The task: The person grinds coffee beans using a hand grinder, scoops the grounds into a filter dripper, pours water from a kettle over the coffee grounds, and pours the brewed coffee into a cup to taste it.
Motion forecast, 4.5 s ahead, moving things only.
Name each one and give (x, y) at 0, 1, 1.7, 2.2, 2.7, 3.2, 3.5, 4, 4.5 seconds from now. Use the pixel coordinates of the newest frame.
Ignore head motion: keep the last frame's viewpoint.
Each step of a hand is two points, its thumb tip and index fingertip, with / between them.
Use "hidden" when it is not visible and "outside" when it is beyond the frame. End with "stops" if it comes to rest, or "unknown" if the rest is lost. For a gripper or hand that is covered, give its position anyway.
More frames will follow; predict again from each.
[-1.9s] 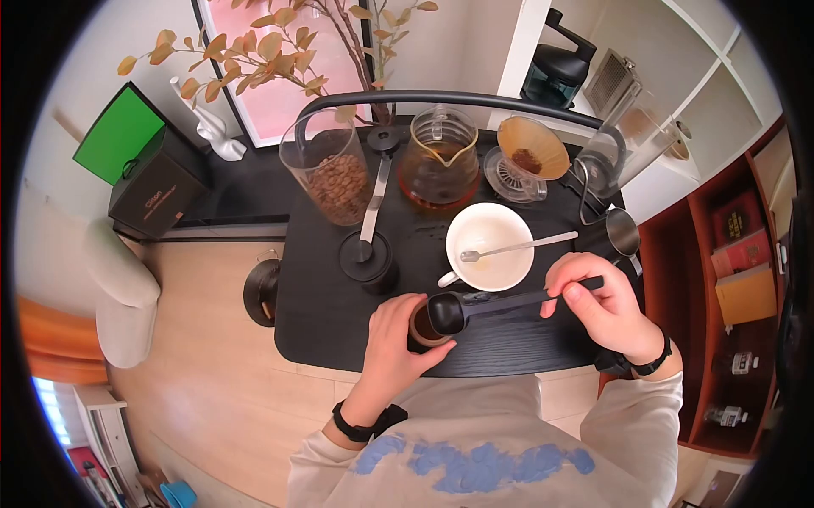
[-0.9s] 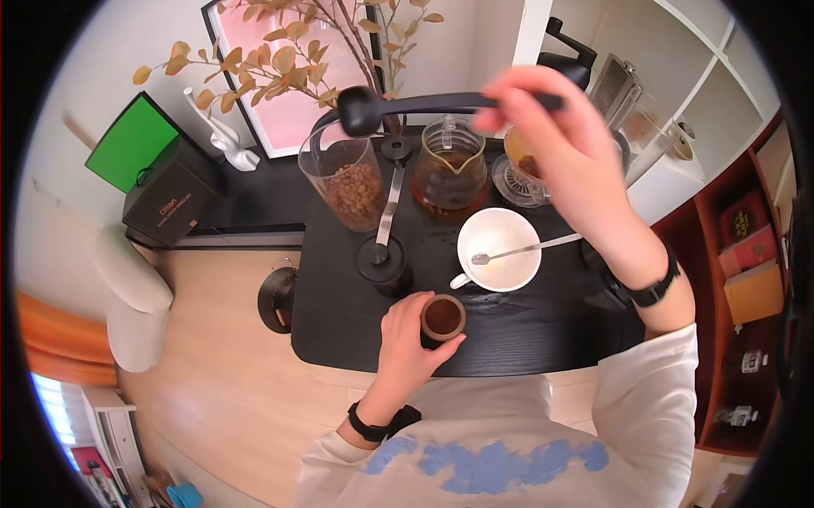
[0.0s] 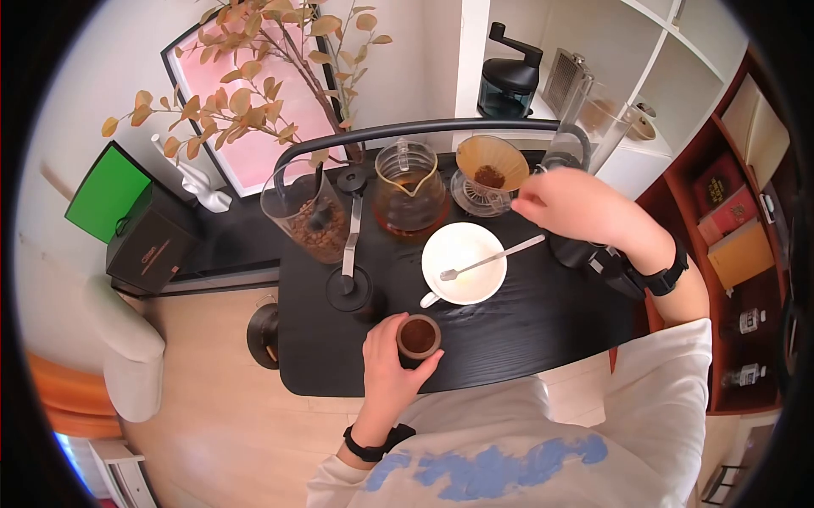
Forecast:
glass dripper with paper filter: (490, 173) (492, 124) (399, 137) stops
steel gooseneck kettle: (572, 250) (572, 250) (572, 250) (572, 250) (572, 250) (572, 250) (589, 234) (607, 201) (555, 110)
right hand: (519, 205)/(531, 203) (508, 151)/(496, 164) (414, 162)/(412, 178) (414, 163)/(410, 180) (444, 166)/(432, 173) (623, 225)/(630, 222) (606, 253)/(602, 267) (636, 223)/(630, 244) (611, 111)/(617, 142)

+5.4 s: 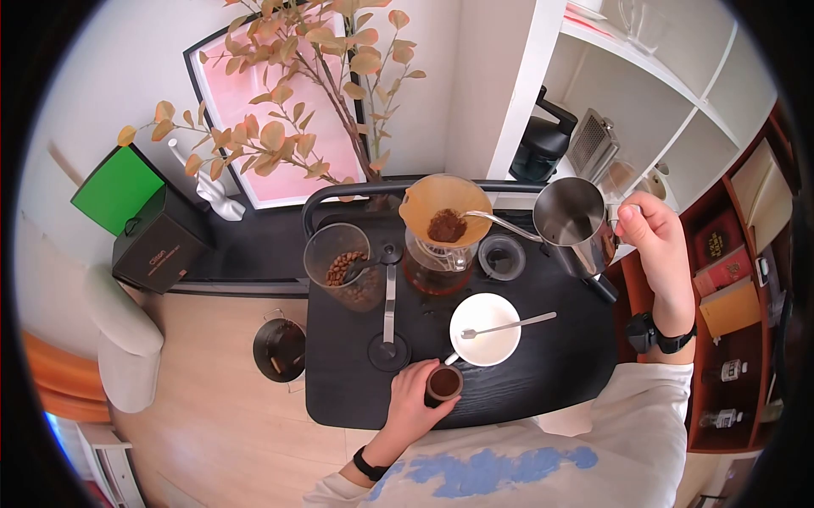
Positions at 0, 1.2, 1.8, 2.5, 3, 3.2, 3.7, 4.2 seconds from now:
steel gooseneck kettle: (574, 225) hidden (577, 227) (590, 307) (583, 298) stops

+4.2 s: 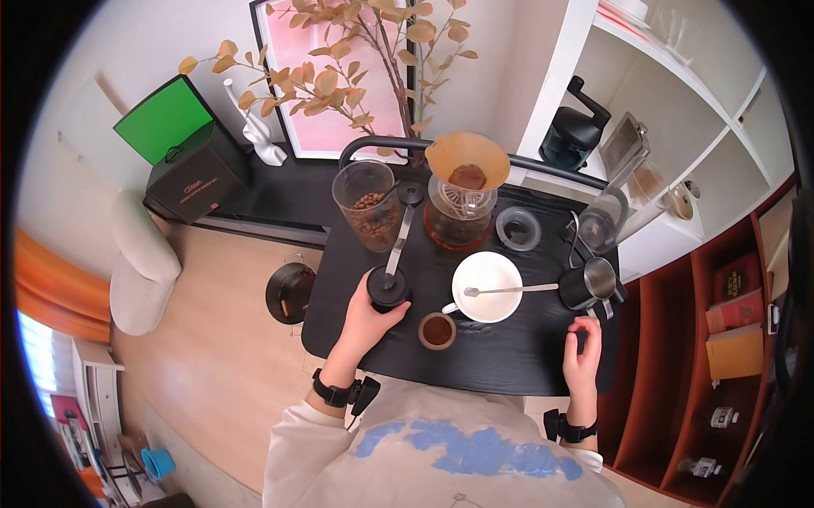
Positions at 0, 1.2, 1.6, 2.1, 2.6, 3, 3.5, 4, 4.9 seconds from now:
black hand grinder with steel crank: (388, 287) (429, 324) (432, 329) (433, 339) (450, 356) (455, 361) (455, 361) (451, 360) (448, 360)
left hand: (406, 308)/(386, 269) (448, 351)/(443, 301) (447, 358)/(444, 307) (441, 367)/(445, 325) (455, 387)/(471, 334) (448, 383)/(461, 340) stops
right hand: (569, 334)/(577, 320) (554, 348)/(556, 340) (557, 349)/(560, 341) (468, 382)/(467, 331) (436, 385)/(430, 337) (439, 387)/(432, 351) (440, 385)/(432, 351) (444, 385)/(433, 328) (454, 393)/(424, 342)

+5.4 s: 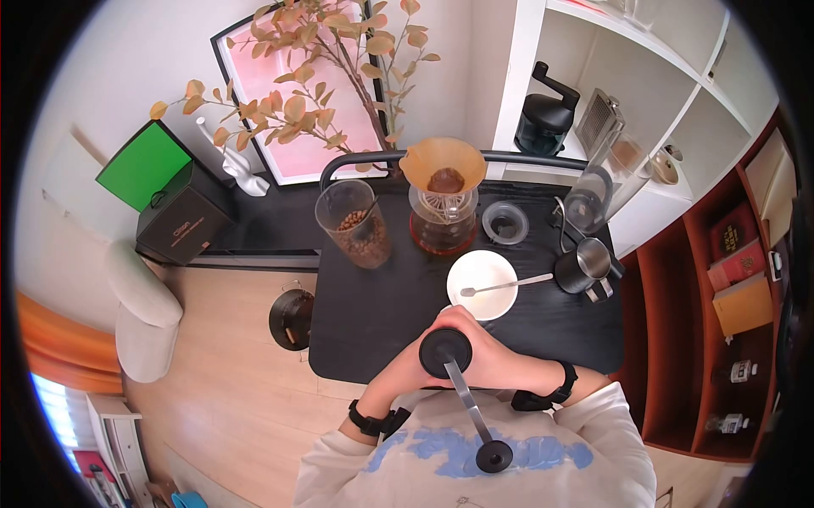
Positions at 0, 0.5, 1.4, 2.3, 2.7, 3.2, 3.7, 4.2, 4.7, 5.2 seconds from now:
small grounds cup: hidden hidden hidden hidden hidden hidden hidden (388, 336) (374, 303) (375, 301)
black hand grinder with steel crank: (445, 353) (452, 353) (453, 356) (456, 357) (456, 361) (453, 358) (449, 359) (370, 332) (351, 290) (350, 291)
left hand: (460, 384)/(458, 335) (459, 378)/(457, 330) (459, 379)/(459, 333) (460, 381)/(462, 332) (463, 386)/(464, 333) (465, 385)/(457, 330) (465, 380)/(451, 328) (400, 358)/(383, 319) (373, 322)/(348, 296) (407, 329)/(408, 325)
right hand: (433, 381)/(431, 329) (453, 384)/(432, 336) (444, 387)/(430, 341) (446, 382)/(435, 331) (458, 387)/(439, 341) (440, 392)/(429, 340) (444, 384)/(439, 336) (496, 378)/(487, 362) (546, 322)/(545, 315) (556, 308)/(557, 307)

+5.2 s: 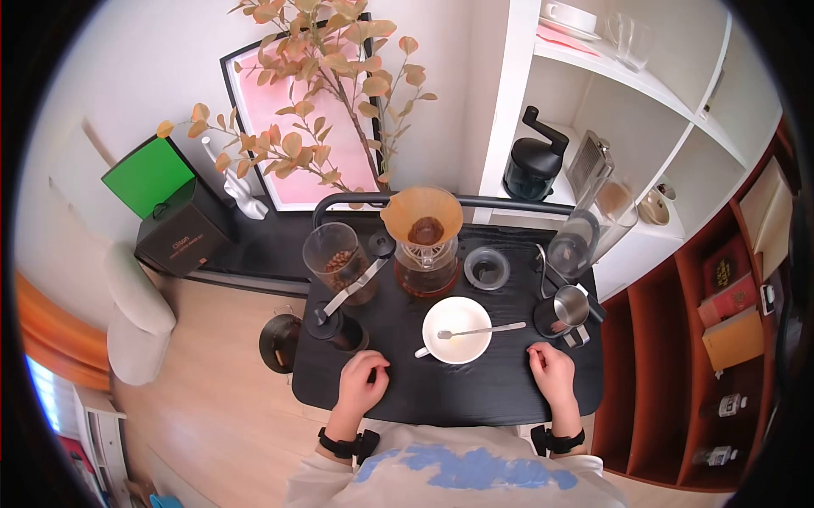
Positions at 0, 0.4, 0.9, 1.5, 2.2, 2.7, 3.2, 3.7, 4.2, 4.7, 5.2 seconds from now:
left hand: (383, 365)/(385, 362) (393, 357)/(395, 351) (394, 356)/(395, 350) (397, 362)/(401, 351) (421, 371)/(421, 354) (422, 373)/(422, 365) (420, 367)/(419, 359) stops

